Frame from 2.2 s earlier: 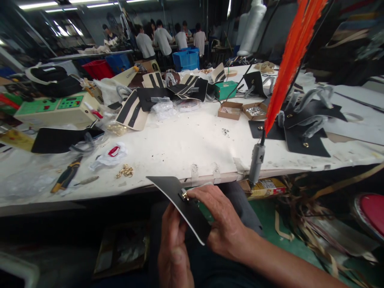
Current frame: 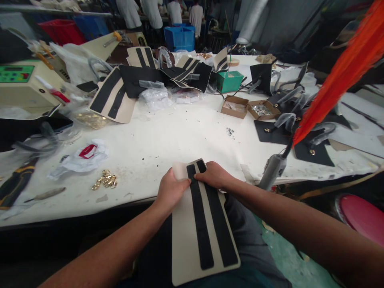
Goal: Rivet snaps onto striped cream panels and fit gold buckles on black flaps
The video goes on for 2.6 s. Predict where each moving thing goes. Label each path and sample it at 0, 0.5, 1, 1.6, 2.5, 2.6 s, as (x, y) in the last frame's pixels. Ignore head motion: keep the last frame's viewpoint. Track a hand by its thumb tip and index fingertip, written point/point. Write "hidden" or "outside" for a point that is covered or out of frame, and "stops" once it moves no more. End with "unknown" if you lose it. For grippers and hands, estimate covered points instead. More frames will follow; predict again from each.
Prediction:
black and cream striped panel with handle: (202, 224) (200, 221) (198, 204) (200, 197) (198, 192) (198, 191)
left hand: (190, 179)/(185, 171) (186, 176)/(179, 156) (190, 178)/(190, 172) stops
right hand: (196, 176)/(201, 178) (196, 175)/(198, 173) (225, 147)/(226, 145) (232, 147)/(233, 141) (228, 131)/(232, 134) (229, 133)/(232, 136)

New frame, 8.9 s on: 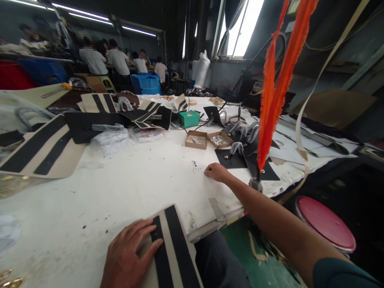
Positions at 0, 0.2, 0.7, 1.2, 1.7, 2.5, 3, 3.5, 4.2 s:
black and cream striped panel with handle: (171, 251) (171, 250) (169, 244) (168, 242) (171, 248) (170, 254) (171, 255) (170, 254) (170, 250)
right hand: (206, 173)/(207, 175) (206, 173)/(206, 173) (206, 160)/(207, 160) (202, 153)/(205, 153) (205, 164)/(206, 166) (202, 170)/(204, 172) (202, 169)/(204, 172) (207, 162)/(208, 164) (205, 154)/(208, 156)

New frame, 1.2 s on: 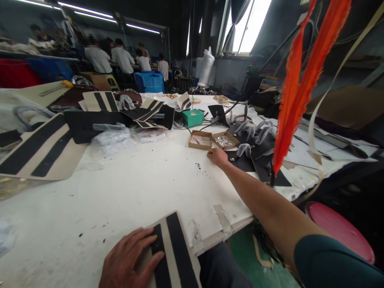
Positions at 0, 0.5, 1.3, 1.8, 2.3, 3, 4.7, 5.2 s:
black and cream striped panel with handle: (170, 254) (173, 261) (172, 269) (173, 269) (172, 268) (172, 264) (169, 248) (169, 247)
left hand: (159, 253)/(154, 237) (160, 252)/(154, 238) (161, 252)/(155, 238) (161, 251)/(156, 238) (161, 252)/(155, 238) (160, 252)/(155, 239) (175, 269)/(164, 254) (173, 273)/(161, 252)
right hand: (207, 154)/(209, 155) (210, 166)/(211, 169) (207, 173)/(209, 175) (207, 172)/(209, 175) (212, 165)/(213, 167) (210, 156)/(213, 158) unknown

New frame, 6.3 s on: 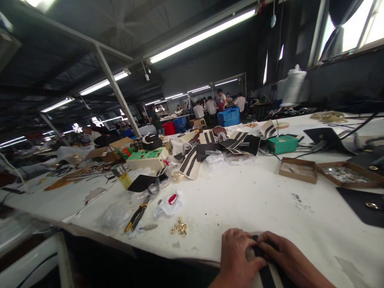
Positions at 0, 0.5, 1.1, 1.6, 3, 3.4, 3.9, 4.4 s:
black and cream striped panel with handle: (267, 270) outside (268, 272) (253, 249) (259, 262) outside outside outside
grey electric screwdriver: hidden outside outside outside outside outside outside (324, 214)
small silver snap disc: hidden hidden hidden hidden hidden (258, 240) (262, 244) (263, 245)
left hand: (267, 267)/(258, 247) (265, 253)/(261, 240) (262, 258)/(258, 244) (265, 257)/(253, 242) (256, 255)/(257, 241) (261, 251)/(260, 240) (265, 250)/(261, 240) (267, 251)/(262, 241)
right hand: (260, 243)/(261, 251) (263, 236)/(261, 239) (262, 246)/(262, 251) (263, 250)/(261, 251) (261, 245)/(259, 247) (372, 280)/(365, 266) outside (306, 212)/(301, 205)

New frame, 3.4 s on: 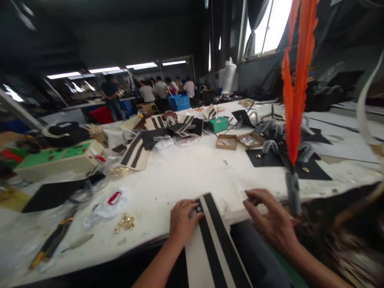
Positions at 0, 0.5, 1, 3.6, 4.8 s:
black and cream striped panel with handle: (211, 244) (215, 257) (215, 257) (208, 259) hidden
grey electric screwdriver: (293, 192) (294, 186) (228, 174) hidden hidden
left hand: (200, 216)/(199, 208) (203, 213)/(200, 207) (204, 214)/(201, 208) (202, 210)/(202, 209) (212, 224)/(207, 217)
right hand: (247, 204)/(247, 198) (281, 192)/(292, 189) (218, 176)/(219, 171) unknown

